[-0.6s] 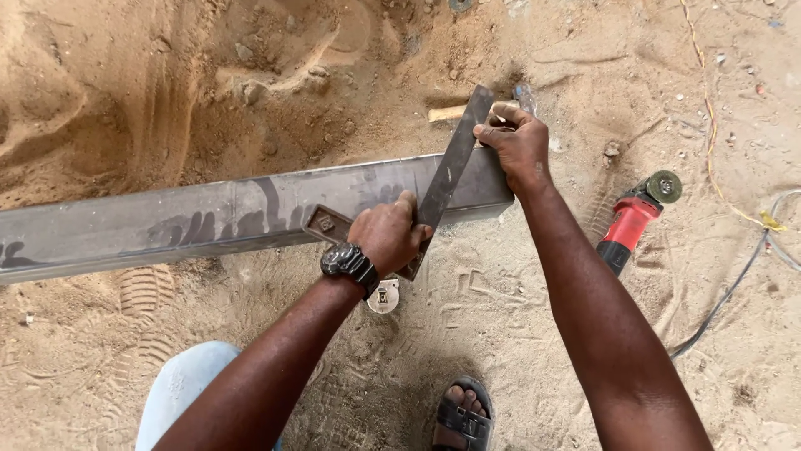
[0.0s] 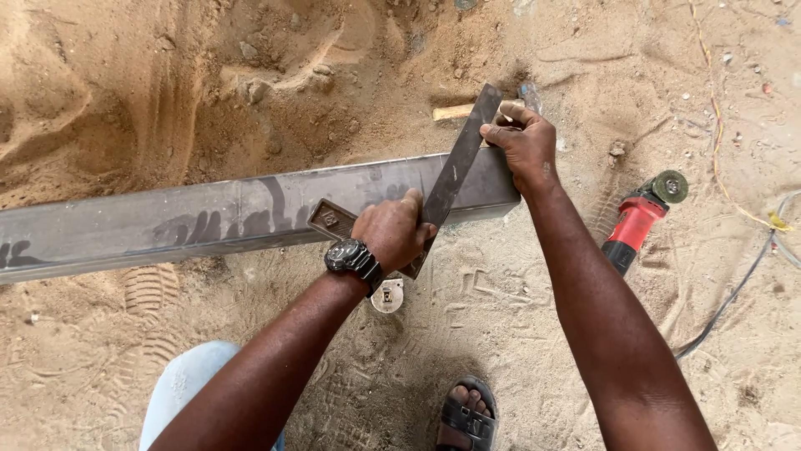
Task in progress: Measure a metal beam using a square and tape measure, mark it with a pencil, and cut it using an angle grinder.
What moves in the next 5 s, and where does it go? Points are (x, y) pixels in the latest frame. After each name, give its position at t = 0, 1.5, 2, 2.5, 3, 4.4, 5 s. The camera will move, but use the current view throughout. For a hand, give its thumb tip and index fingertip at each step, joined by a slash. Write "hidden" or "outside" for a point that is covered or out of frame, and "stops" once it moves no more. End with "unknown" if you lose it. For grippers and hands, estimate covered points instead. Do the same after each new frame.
metal try square: (437, 204) (430, 208) (432, 207) (430, 207) (425, 208) (513, 270) (625, 285)
small white marking pencil: (493, 127) (481, 152) (482, 153) (483, 154) (489, 160) (527, 339) (544, 301)
left hand: (431, 227)/(416, 216) (432, 226)/(419, 216) (434, 228)/(420, 215) (434, 226)/(421, 216) (431, 224)/(421, 217) (486, 300)/(471, 294) (546, 333)/(551, 309)
right hand: (482, 132)/(500, 109) (486, 155)/(489, 148) (486, 156)/(489, 148) (487, 156)/(489, 152) (491, 168)/(495, 166) (534, 342)/(530, 333) (550, 308)/(554, 304)

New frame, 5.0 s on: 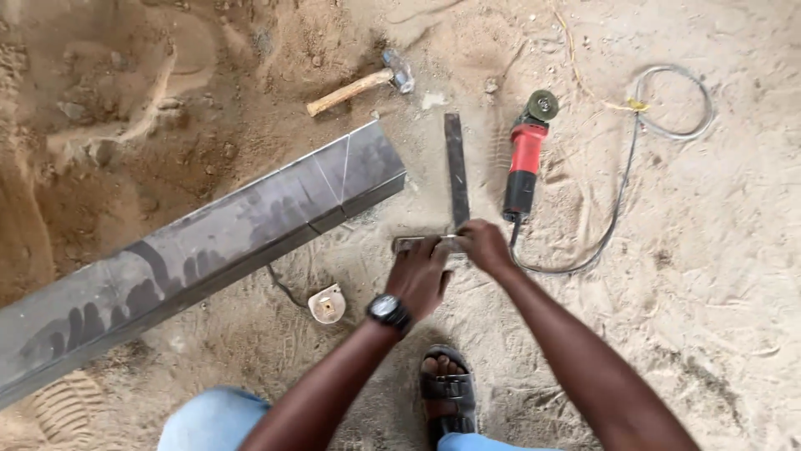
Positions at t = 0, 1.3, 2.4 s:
metal try square: (459, 210) (419, 248) (419, 248)
small white marking pencil: (449, 237) hidden (445, 259)
left hand: (449, 270)/(446, 246) (459, 297)/(445, 284) (427, 307)/(425, 270)
right hand: (456, 240)/(459, 235) (488, 217)/(485, 234) (512, 180)/(535, 184)

